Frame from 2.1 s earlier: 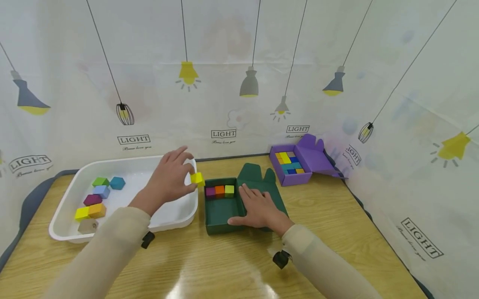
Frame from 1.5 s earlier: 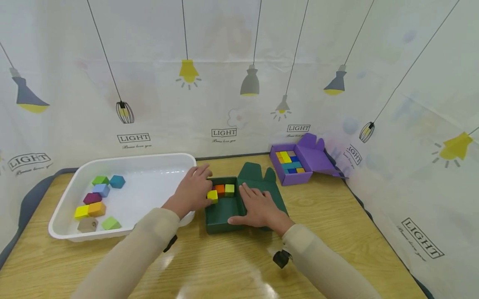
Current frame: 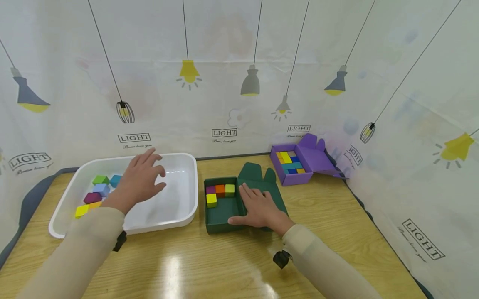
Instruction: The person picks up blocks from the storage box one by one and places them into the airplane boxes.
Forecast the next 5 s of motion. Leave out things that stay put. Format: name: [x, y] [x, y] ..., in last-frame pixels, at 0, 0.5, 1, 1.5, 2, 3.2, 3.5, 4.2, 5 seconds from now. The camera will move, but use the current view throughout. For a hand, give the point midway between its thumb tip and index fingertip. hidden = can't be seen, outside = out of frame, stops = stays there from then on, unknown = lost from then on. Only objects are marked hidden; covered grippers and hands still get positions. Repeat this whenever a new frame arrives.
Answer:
light green cube: [114, 224] [114, 224] [114, 223] [112, 222] [117, 205] [221, 195] [222, 197] stops
left hand: [169, 181] [124, 202] [118, 221] [116, 221] [124, 203] [220, 191] [223, 194] [222, 193] [205, 186]

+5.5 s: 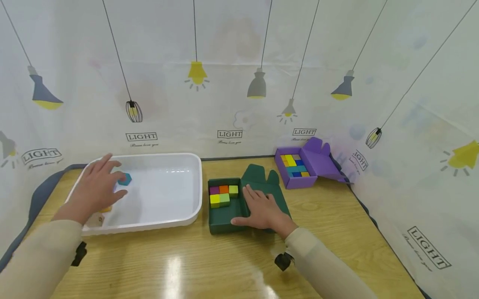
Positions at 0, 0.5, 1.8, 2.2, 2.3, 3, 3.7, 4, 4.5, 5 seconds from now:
light orange cube: [107, 208] [107, 208] [106, 197] [132, 190] [143, 187] [223, 182] [235, 194] [237, 196] stops
left hand: [134, 187] [111, 201] [112, 199] [136, 190] [147, 188] [223, 183] [234, 194] [235, 192] [226, 189] [193, 183]

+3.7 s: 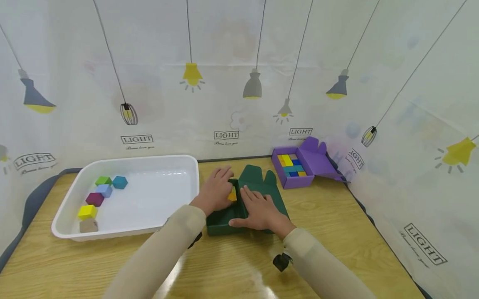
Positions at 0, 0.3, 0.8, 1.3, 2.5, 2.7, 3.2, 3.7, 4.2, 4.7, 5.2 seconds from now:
tan wooden cube: [88, 226] [88, 226] [88, 226] [88, 226] [88, 226] [88, 226] [91, 227] [91, 227] [91, 219] [122, 201] [172, 186]
left hand: [231, 195] [232, 193] [223, 190] [190, 185] [99, 222] [98, 223] [96, 223] [94, 223] [96, 216] [127, 200] [173, 185]

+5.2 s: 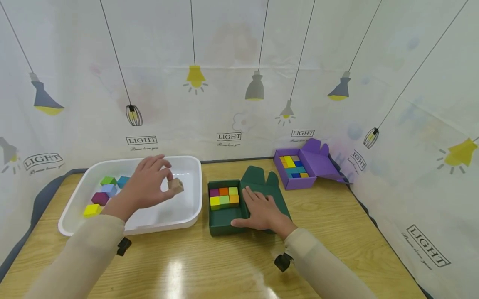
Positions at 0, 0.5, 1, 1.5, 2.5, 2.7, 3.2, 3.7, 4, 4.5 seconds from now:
tan wooden cube: [176, 186] [212, 195] [217, 207] stops
left hand: [176, 185] [212, 194] [216, 206] [215, 207] [205, 192] [188, 188] [128, 189] [103, 206] [101, 210] [97, 209]

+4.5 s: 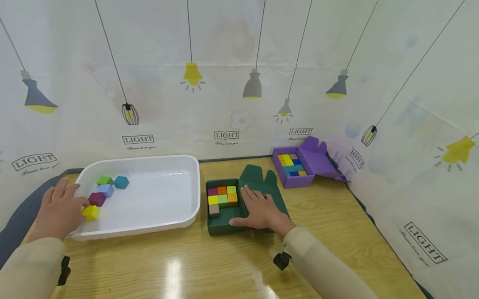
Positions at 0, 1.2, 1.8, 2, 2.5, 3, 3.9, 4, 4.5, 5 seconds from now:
yellow cube: [91, 213] [117, 195] [174, 185] [201, 185] [222, 200] stops
left hand: [94, 210] [120, 195] [175, 184] [200, 184] [222, 197] [221, 202] [222, 201] [222, 200] [173, 183] [111, 195]

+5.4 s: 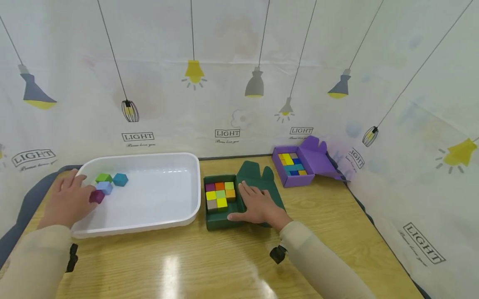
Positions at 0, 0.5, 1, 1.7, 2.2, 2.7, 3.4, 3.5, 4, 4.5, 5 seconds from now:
magenta cube: [97, 196] [97, 197] [99, 203] [130, 193] [182, 187] [224, 188] [231, 200] stops
left hand: [103, 197] [100, 197] [104, 201] [134, 194] [182, 187] [222, 186] [231, 199] [231, 199] [231, 198] [221, 188] [173, 180]

